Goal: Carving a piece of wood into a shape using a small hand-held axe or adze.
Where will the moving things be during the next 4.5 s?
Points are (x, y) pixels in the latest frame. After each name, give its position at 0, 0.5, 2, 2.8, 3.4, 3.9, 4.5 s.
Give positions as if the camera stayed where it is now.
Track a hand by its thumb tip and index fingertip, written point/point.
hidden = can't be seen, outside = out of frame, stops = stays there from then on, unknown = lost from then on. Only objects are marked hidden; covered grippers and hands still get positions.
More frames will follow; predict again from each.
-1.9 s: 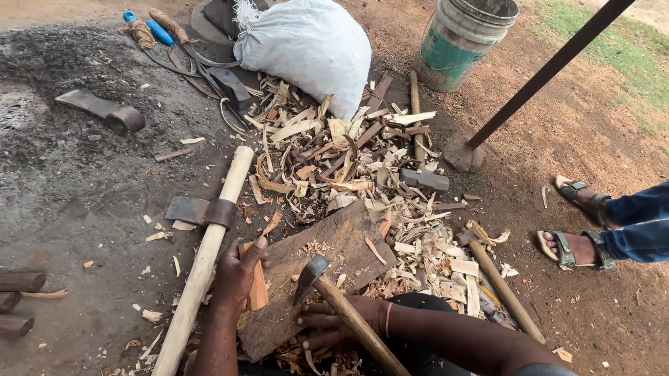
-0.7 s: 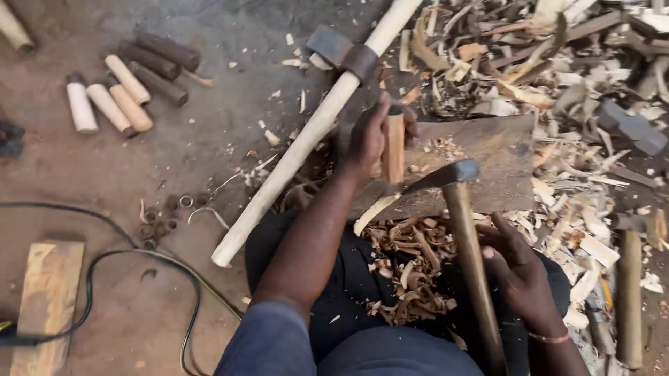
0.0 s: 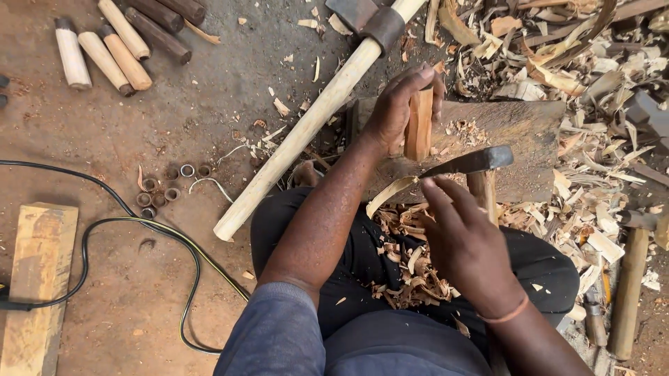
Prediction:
adze with wooden handle: (483, 196) (483, 196) (576, 195) (541, 190) (523, 200) (527, 213) (499, 209)
short reddish wood piece: (419, 123) (416, 118) (424, 146) (429, 151) (434, 156) (441, 154) (427, 141)
long pale curved wood shaving: (389, 192) (490, 171) hidden hidden hidden hidden hidden
left hand: (431, 79)/(437, 94) (418, 64)/(426, 94) (442, 116)/(439, 127) (454, 115)/(447, 126) (459, 111)/(456, 122) (459, 115)/(457, 127) (416, 161)/(418, 126)
right hand: (428, 218)/(435, 180) (512, 193)/(527, 179) (525, 242)/(590, 169) (546, 241)/(626, 169) (507, 236)/(555, 166) (509, 255)/(546, 191) (478, 239)/(502, 184)

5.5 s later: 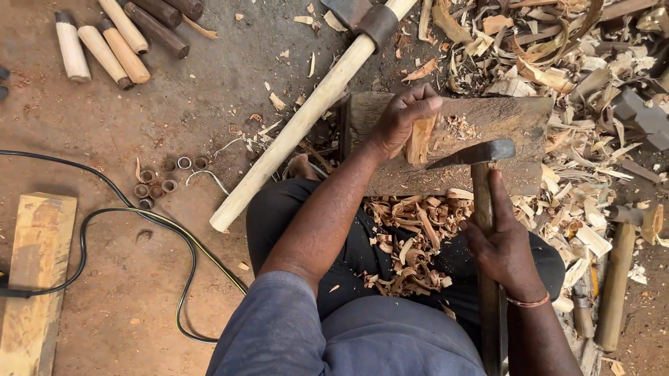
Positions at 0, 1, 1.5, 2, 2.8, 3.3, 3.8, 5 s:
adze with wooden handle: (484, 207) (492, 212) (592, 204) (610, 196) (584, 198) (662, 220) (635, 186) (559, 197)
short reddish wood piece: (421, 136) (429, 141) (436, 141) (438, 138) (441, 140) (442, 145) (436, 141) (443, 142)
left hand: (439, 106)/(435, 112) (435, 103)/(442, 114) (450, 107)/(453, 111) (453, 106)/(455, 111) (457, 111)/(459, 115) (460, 113)/(460, 118) (455, 108)/(453, 115) (459, 111)/(462, 118)
right hand: (465, 226)/(499, 171) (473, 243)/(504, 183) (534, 245)/(624, 176) (559, 237)/(663, 166) (544, 246)/(616, 170) (612, 261)/(626, 259) (563, 230)/(629, 151) (496, 235)/(521, 166)

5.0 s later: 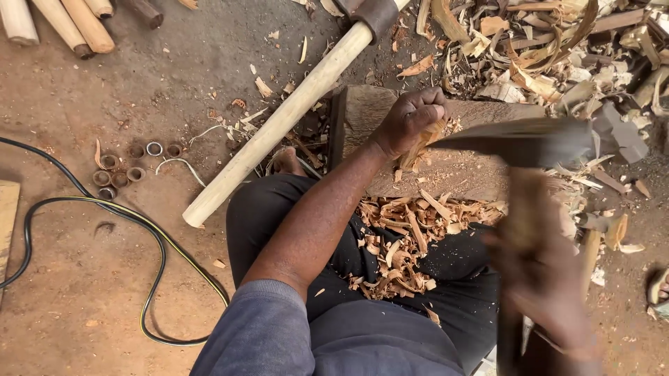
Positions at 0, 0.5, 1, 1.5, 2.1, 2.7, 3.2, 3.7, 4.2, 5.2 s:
adze with wooden handle: (526, 201) (506, 197) (515, 201) (555, 202) (460, 203) (477, 215) (482, 221) (568, 226) (628, 237) (554, 223)
left hand: (440, 111)/(442, 118) (434, 106)/(437, 115) (432, 104)/(434, 112) (436, 105)/(438, 112) (435, 102)/(436, 111) (430, 91)/(432, 98) (446, 112)/(442, 108) (445, 120)/(443, 120) (445, 118)/(444, 117) (443, 112)/(442, 113)
right hand: (466, 233)/(495, 169) (477, 238)/(509, 173) (507, 250)/(562, 189) (495, 245)/(530, 187) (449, 233)/(474, 171) (458, 236)/(486, 183) (461, 240)/(501, 191) (511, 254)/(595, 204) (506, 244)/(567, 180) (501, 248)/(562, 192)

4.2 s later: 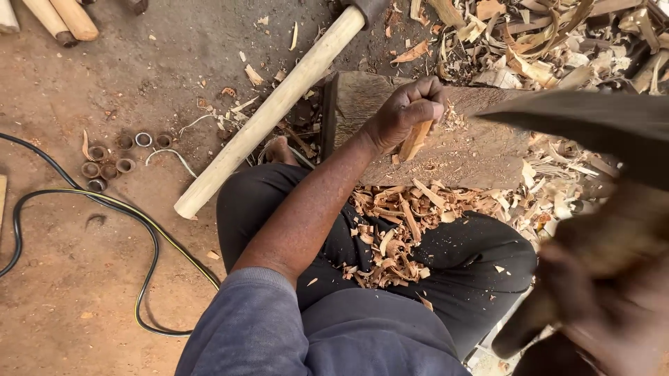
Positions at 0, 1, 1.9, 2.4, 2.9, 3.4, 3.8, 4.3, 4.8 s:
adze with wooden handle: (617, 225) (545, 212) (567, 212) (460, 205) (479, 191) (468, 194) (553, 207) (500, 197) (477, 198)
left hand: (438, 110)/(436, 109) (436, 103)/(434, 105) (431, 94)/(425, 97) (424, 91)/(428, 101) (436, 111)/(435, 114) (435, 106)/(435, 110) (438, 112)/(436, 115) stops
right hand: (499, 234)/(557, 170) (493, 238)/(553, 182) (511, 240)/(584, 178) (445, 233)/(473, 176) (475, 230)/(531, 167) (483, 230)/(535, 168) (509, 239)/(575, 180) (493, 239)/(548, 180) (467, 236)/(507, 173)

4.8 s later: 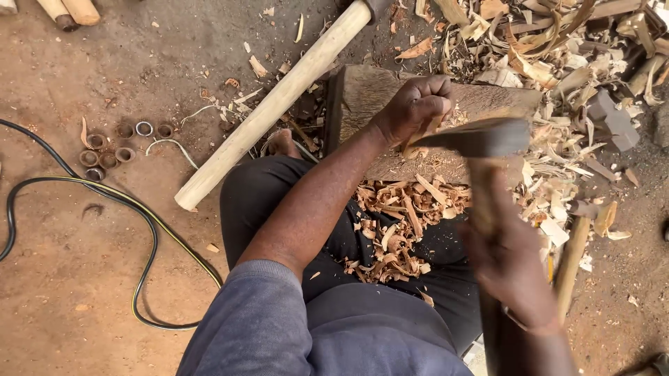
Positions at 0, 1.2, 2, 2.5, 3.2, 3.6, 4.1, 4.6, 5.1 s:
adze with wooden handle: (484, 193) (470, 203) (475, 202) (509, 195) (468, 204) (604, 218) (606, 212) (596, 216) (639, 223)
left hand: (447, 105)/(443, 110) (436, 74)/(435, 87) (443, 97)/(436, 103) (443, 95)/(434, 101) (439, 78)/(437, 97) (455, 101)/(446, 106) (454, 95)/(446, 99) (449, 102)/(439, 107) (447, 98)/(438, 104)
right hand: (472, 230)/(516, 168) (453, 223)/(487, 174) (458, 231)/(488, 175) (486, 233)/(539, 176) (447, 229)/(479, 174) (525, 247)/(625, 192) (525, 237)/(633, 185) (518, 245)/(625, 188) (527, 246)/(632, 180)

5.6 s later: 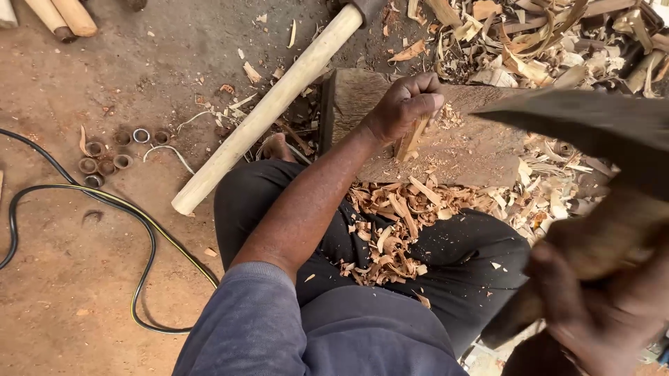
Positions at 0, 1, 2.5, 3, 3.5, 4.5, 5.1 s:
adze with wooden handle: (617, 225) (570, 218) (473, 189) (468, 194) (460, 193) (452, 199) (463, 205)
left hand: (439, 99)/(429, 106) (436, 96)/(427, 101) (444, 96)/(435, 104) (447, 96)/(437, 105) (451, 97)/(440, 107) (448, 98)/(438, 106) (438, 85)/(438, 98)
right hand: (518, 241)/(607, 187) (501, 242)/(587, 187) (464, 226)/(500, 165) (468, 233)/(504, 176) (482, 231)/(537, 170) (445, 224)/(467, 168) (444, 225)/(476, 175)

